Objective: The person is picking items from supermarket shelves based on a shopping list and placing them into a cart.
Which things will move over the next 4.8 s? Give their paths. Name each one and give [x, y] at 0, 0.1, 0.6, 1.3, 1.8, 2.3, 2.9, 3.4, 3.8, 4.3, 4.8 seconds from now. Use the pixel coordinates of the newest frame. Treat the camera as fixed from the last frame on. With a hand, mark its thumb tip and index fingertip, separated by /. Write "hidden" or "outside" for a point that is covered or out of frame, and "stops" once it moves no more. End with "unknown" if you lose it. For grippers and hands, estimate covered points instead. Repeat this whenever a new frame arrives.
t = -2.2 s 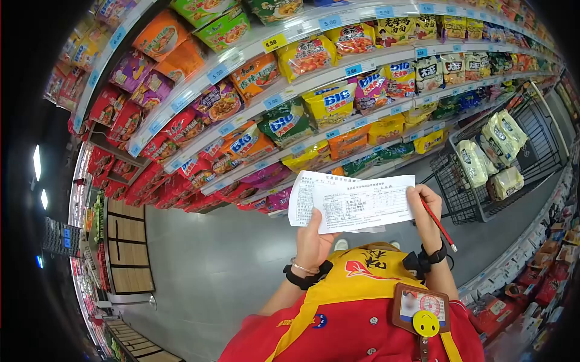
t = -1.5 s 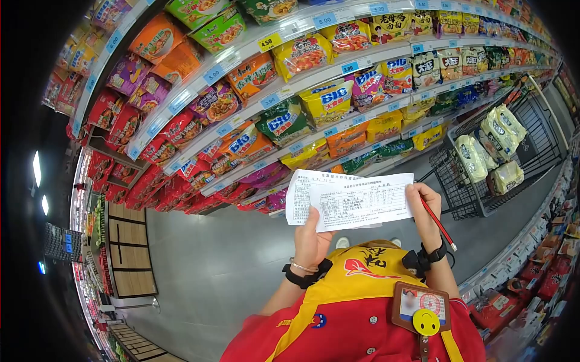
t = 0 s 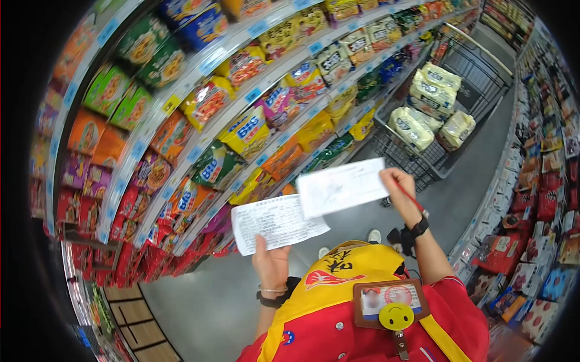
white handwritten order slip: [343, 187] [382, 155] [433, 131] [411, 119] [411, 119] [411, 119] [411, 119] [411, 119] [411, 119] [411, 119] [407, 115]
white printed list sheet: [278, 224] [277, 221] [304, 212] [326, 187] [299, 215] [290, 218] [296, 209] [292, 206] [325, 197] [394, 160] [351, 91]
red pencil: [411, 197] [437, 180] [424, 167] [399, 146] [368, 186] [367, 191] [369, 185] [381, 168] [412, 170] [395, 129] hidden
left hand: [257, 236]/[263, 220] [255, 236]/[260, 220] [284, 228]/[284, 212] [306, 210]/[316, 190] [284, 233]/[281, 222] [275, 235]/[267, 226] [284, 224]/[281, 216] [281, 221]/[275, 211] [311, 199]/[317, 184] [381, 152]/[384, 152] [340, 83]/[345, 87]
right hand: [384, 173]/[381, 175] [421, 156]/[417, 157] [453, 139]/[450, 140] [384, 141]/[367, 143] [335, 186]/[334, 181] [326, 188]/[324, 186] [334, 178]/[330, 178] [373, 160]/[375, 147] [409, 162]/[412, 150] [395, 147]/[385, 132] [417, 123]/[424, 113]

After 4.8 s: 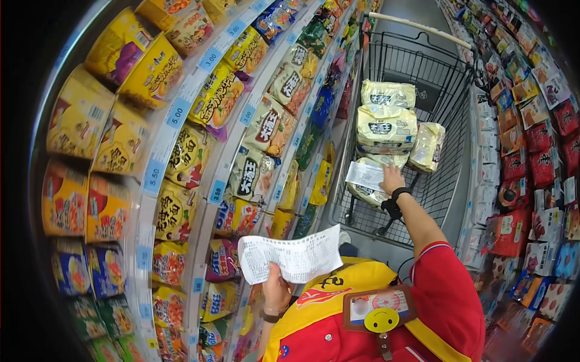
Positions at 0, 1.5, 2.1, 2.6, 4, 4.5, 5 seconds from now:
white handwritten order slip: [366, 175] [338, 200] [309, 197] [313, 184] [316, 185] [314, 187] [337, 176]
white printed list sheet: [290, 257] [323, 205] [295, 204] [302, 190] [305, 185] [304, 189] [326, 177]
pale yellow noodle multipack: [387, 128] [387, 124] [401, 135] [380, 171] [382, 162] stops
pale yellow noodle multipack: [388, 95] [388, 95] [388, 95] [388, 95] [391, 96] [399, 106] [390, 130]
left hand: [273, 261]/[280, 249] [317, 203]/[315, 200] [294, 204]/[287, 200] [297, 188]/[295, 186] [310, 191]/[303, 185] [304, 187]/[295, 187] [322, 175]/[319, 171]
right hand: [381, 183]/[386, 164] [412, 123]/[426, 119] [420, 142]/[420, 148] [409, 183]/[405, 181] [406, 101]/[414, 105] [405, 120]/[404, 127] [411, 148]/[415, 145]

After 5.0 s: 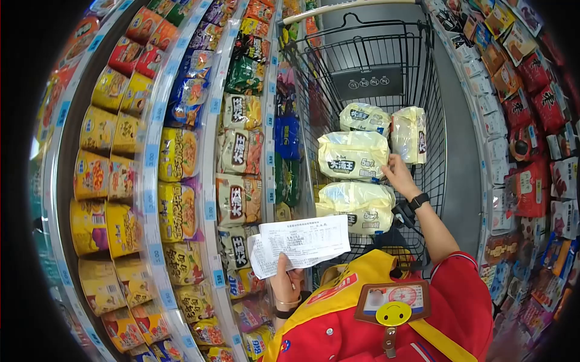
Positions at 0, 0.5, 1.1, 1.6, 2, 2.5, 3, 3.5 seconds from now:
white handwritten order slip: [304, 238] [282, 250] [303, 253] [322, 250] [312, 241] [293, 264] [280, 263] [288, 270]
white printed list sheet: [288, 253] [271, 268] [290, 268] [305, 262] [292, 264] [284, 273] [278, 263] [281, 272]
red pencil: hidden hidden [297, 299] [344, 253] [382, 208] [341, 253] [354, 243] hidden
left hand: [281, 256]/[282, 248] [265, 273]/[266, 261] [282, 275]/[289, 262] [300, 270]/[309, 255] [287, 270]/[295, 254] [288, 276]/[291, 258] [276, 272]/[283, 255] [280, 274]/[289, 262]
right hand: [381, 168]/[388, 158] [376, 221]/[360, 200] [340, 245]/[336, 237] [339, 233]/[337, 227] [366, 203]/[351, 208] [318, 255]/[326, 242] [343, 242]/[345, 228] [348, 282]/[348, 275]

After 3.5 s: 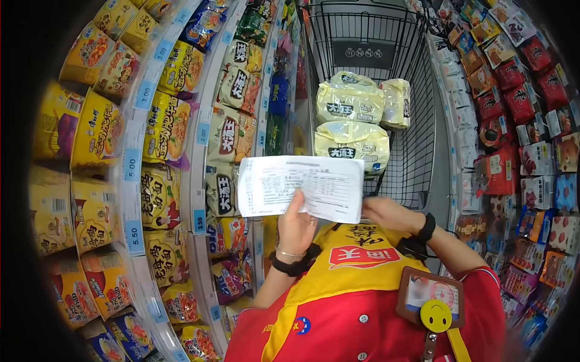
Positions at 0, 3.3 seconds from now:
left hand: [298, 191]/[306, 178] [303, 201]/[311, 189]

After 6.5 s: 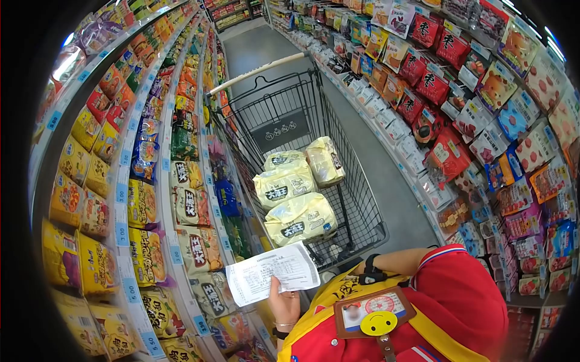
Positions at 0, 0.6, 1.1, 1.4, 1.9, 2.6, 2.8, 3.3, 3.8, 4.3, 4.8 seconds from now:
white handwritten order slip: [275, 271] [271, 270] [271, 271] [273, 270] [268, 279] [269, 284] [269, 284] [272, 284] [272, 284] [268, 282] [262, 280]
white printed list sheet: [268, 278] [265, 277] [265, 278] [266, 277] [262, 286] [263, 291] [264, 291] [266, 291] [266, 291] [263, 288] [260, 287]
left hand: [273, 278]/[277, 267] [269, 278]/[273, 268] [270, 279]/[274, 268] [271, 278]/[275, 267] [267, 286]/[270, 275] [266, 292]/[269, 281] [267, 292]/[270, 280] [269, 291]/[273, 280] [269, 292]/[273, 280] [264, 290]/[266, 282] [259, 287]/[264, 281]

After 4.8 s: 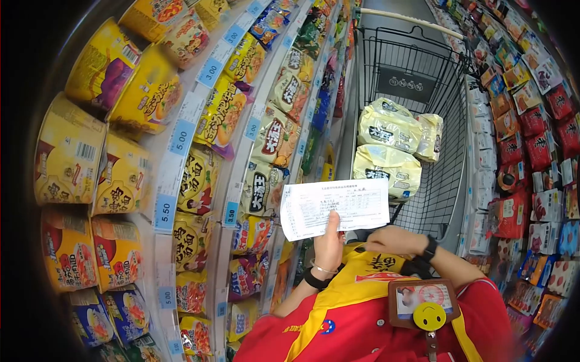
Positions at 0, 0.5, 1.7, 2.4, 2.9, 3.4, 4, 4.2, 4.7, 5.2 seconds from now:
white handwritten order slip: [339, 206] [349, 200] [357, 199] [362, 201] [360, 202] [361, 202] [364, 201] [358, 200] stops
white printed list sheet: [332, 211] [338, 204] [345, 199] [351, 204] [348, 204] [349, 204] [351, 201] [346, 201] stops
small yellow eraser: hidden [376, 202] [375, 202] [377, 201] [368, 194] [368, 200] [369, 194] [371, 186] [362, 201] [361, 201]
left hand: [332, 211]/[338, 207] [343, 207]/[350, 199] [359, 208]/[363, 204] [364, 211]/[367, 210] [361, 211]/[361, 204] [363, 212]/[363, 208] [363, 211]/[364, 208] [361, 210]/[363, 208] stops
right hand: [371, 250]/[368, 247] [377, 207]/[373, 201] [379, 207]/[379, 198] [382, 205]/[383, 197] [375, 201]/[377, 193] [374, 201]/[375, 195] [374, 196]/[376, 189] [376, 191]/[378, 183] [369, 200]/[370, 194] [369, 200]/[370, 194]

